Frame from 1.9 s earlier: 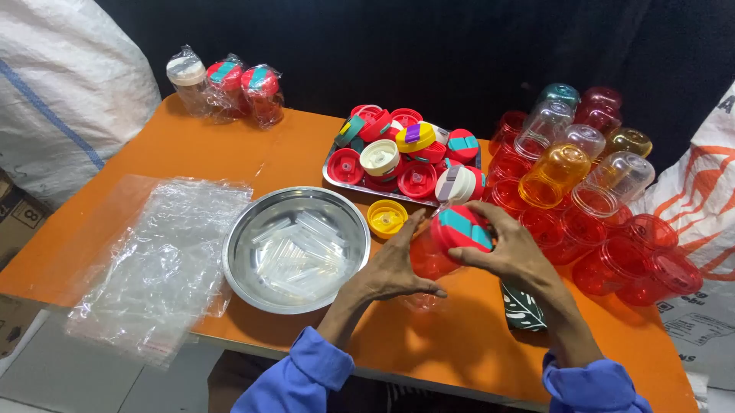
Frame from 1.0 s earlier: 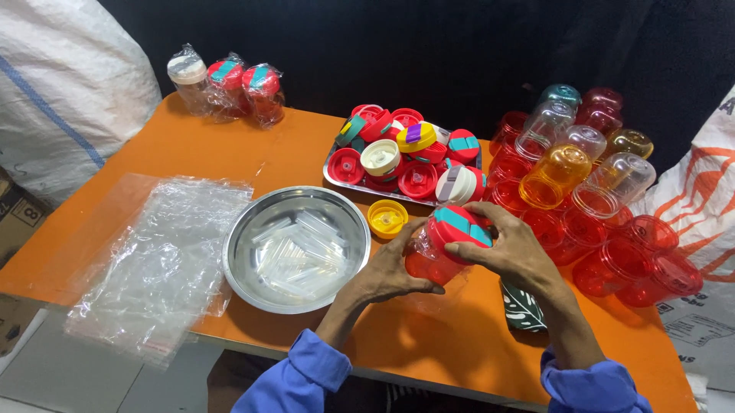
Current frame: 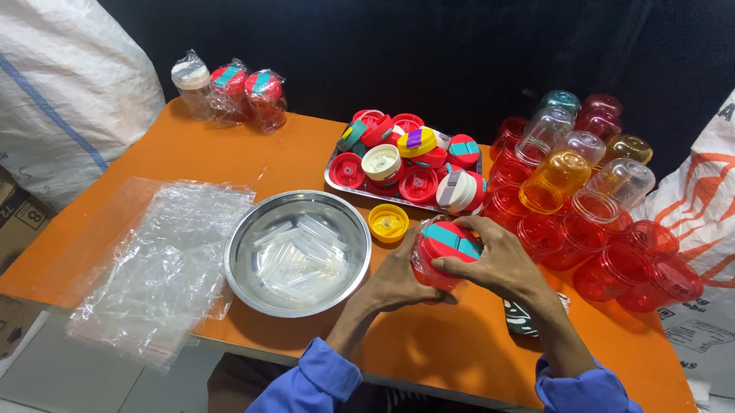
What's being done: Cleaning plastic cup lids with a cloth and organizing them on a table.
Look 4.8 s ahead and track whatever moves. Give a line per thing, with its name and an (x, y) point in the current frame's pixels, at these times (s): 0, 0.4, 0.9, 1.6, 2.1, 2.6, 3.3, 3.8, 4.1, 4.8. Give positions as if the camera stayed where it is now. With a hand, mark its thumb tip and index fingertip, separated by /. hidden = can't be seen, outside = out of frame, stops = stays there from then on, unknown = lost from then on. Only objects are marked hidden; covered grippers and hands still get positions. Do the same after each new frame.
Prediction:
red plastic cup with red and teal lid: (442, 255) (440, 256) (435, 263) (433, 262) (435, 264) (430, 264) (435, 266) (434, 265) (433, 265) (435, 272)
left hand: (457, 301)/(439, 222) (455, 288)/(443, 239) (447, 294)/(429, 246) (452, 292)/(424, 245) (449, 294)/(422, 249) (443, 300)/(422, 245) (450, 299)/(426, 249) (458, 303)/(430, 245) (443, 302)/(416, 229) (407, 244)/(409, 251)
right hand: (433, 264)/(452, 225) (431, 267)/(450, 226) (446, 250)/(447, 232) (472, 248)/(465, 247) (466, 240)/(465, 240) (459, 273)/(454, 272) (474, 273)/(468, 276) (468, 276)/(464, 271) (471, 265)/(467, 257) (448, 263)/(455, 257)

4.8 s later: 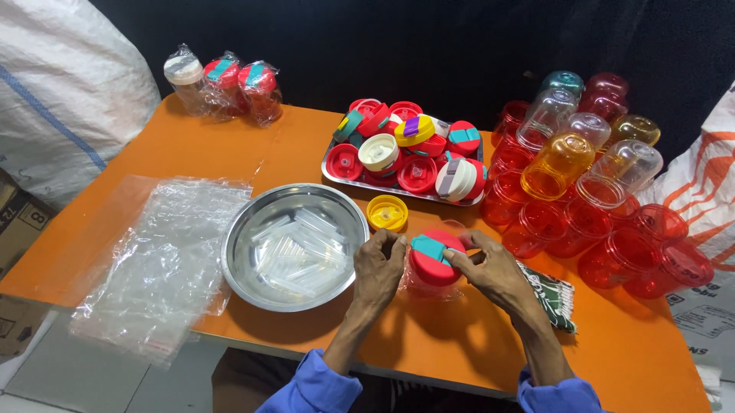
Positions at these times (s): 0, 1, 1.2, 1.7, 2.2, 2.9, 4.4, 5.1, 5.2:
left hand: (404, 237)/(407, 244) (404, 255)/(403, 266) (403, 252)/(401, 262) (405, 260)/(406, 269) (408, 246)/(409, 252) (436, 275)/(438, 275) (445, 282)/(433, 282) (445, 291)/(447, 252) (419, 281)/(437, 256)
right hand: (447, 255)/(455, 249) (427, 252)/(451, 255) (423, 252)/(449, 259) (421, 249)/(456, 261) (424, 246)/(454, 262) (452, 288)/(448, 291) (471, 289)/(477, 266) (448, 296)/(456, 253) (447, 297)/(454, 250)

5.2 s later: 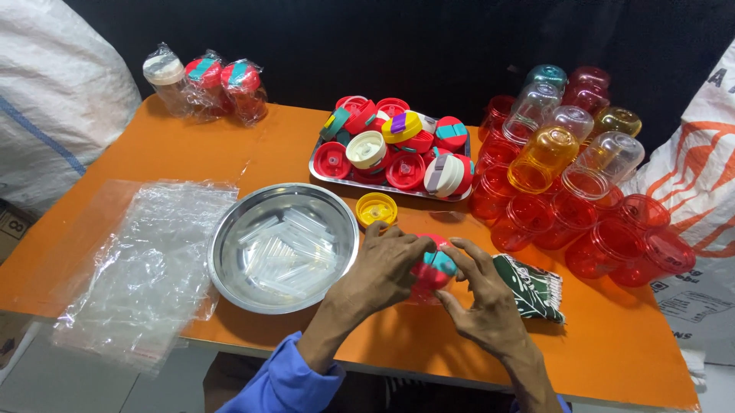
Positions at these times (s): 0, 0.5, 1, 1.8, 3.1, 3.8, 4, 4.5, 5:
red plastic cup with red and teal lid: (433, 267) (423, 266) (423, 263) (424, 268) (422, 262) stops
clear plastic bag: (434, 272) (423, 269) (422, 266) (426, 266) (421, 261) stops
left hand: (411, 280)/(428, 253) (399, 255)/(408, 243) (411, 236)/(420, 229) (419, 313)/(392, 227) (402, 247)/(409, 227) (416, 255)/(407, 226) (402, 238)/(409, 231) (393, 234)/(405, 227) (421, 263)/(409, 219)
right hand: (439, 295)/(445, 248) (450, 275)/(442, 275) (461, 261)/(450, 259) (445, 292)/(461, 245) (445, 254)/(445, 236) (437, 252)/(446, 242) (445, 241)/(448, 238) (460, 229)/(457, 223) (441, 258)/(450, 213)

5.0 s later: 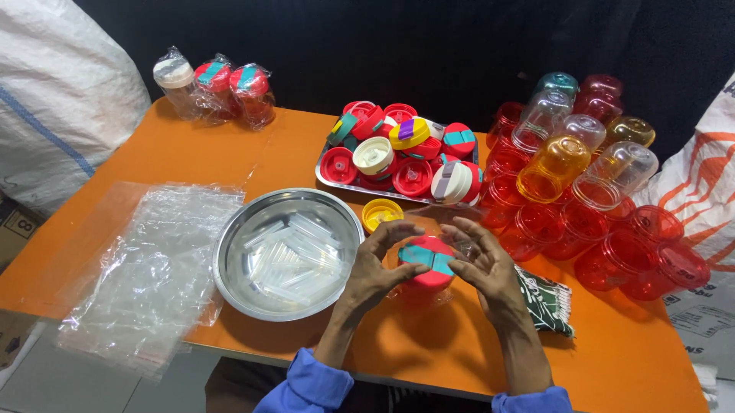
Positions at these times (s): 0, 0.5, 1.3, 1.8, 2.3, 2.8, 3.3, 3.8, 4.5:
left hand: (429, 272)/(416, 226) (420, 248)/(416, 239) (412, 243)/(408, 237) (429, 302)/(410, 234) (431, 297)/(413, 248) (430, 300)/(417, 244) (427, 299)/(415, 239) (427, 299)/(422, 248) (422, 297)/(416, 246)
right hand: (449, 266)/(458, 220) (446, 252)/(460, 228) (451, 244)/(463, 228) (432, 309)/(448, 247) (427, 295)/(432, 276) (420, 304)/(437, 266) (439, 296)/(442, 282) (452, 289)/(451, 278) (461, 248)/(462, 244)

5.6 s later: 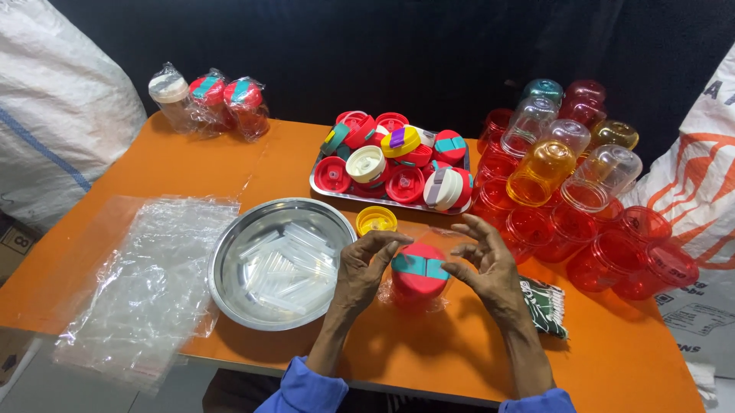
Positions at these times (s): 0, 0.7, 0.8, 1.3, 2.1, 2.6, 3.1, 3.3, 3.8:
left hand: (397, 242)/(409, 236) (414, 264)/(412, 243) (414, 263)/(412, 244) (399, 257)/(410, 248) (389, 256)/(409, 260) (385, 270)/(401, 273) (392, 266)/(394, 287) (413, 276)/(399, 285) (407, 283)/(397, 283)
right hand: (443, 265)/(466, 216) (431, 270)/(435, 234) (433, 270)/(433, 237) (436, 265)/(436, 245) (446, 268)/(441, 257) (452, 273)/(449, 262) (460, 273)/(448, 271) (480, 263)/(449, 267) (448, 278)/(449, 267)

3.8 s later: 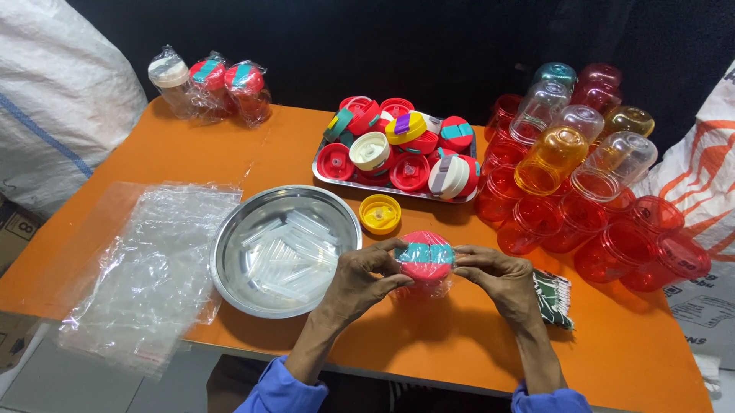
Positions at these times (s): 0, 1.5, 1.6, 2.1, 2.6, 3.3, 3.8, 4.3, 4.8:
left hand: (412, 276)/(402, 276) (410, 279)/(415, 242) (411, 279)/(415, 243) (412, 285)/(406, 232) (413, 283)/(406, 231) (420, 287)/(402, 228) (423, 294)/(395, 215) (420, 286)/(399, 223) (421, 289)/(402, 226)
right hand: (453, 271)/(454, 260) (450, 279)/(443, 248) (442, 288)/(448, 245) (431, 285)/(437, 238) (429, 283)/(435, 246) (433, 285)/(443, 247) (430, 297)/(439, 235) (439, 278)/(444, 284) (464, 259)/(442, 277)

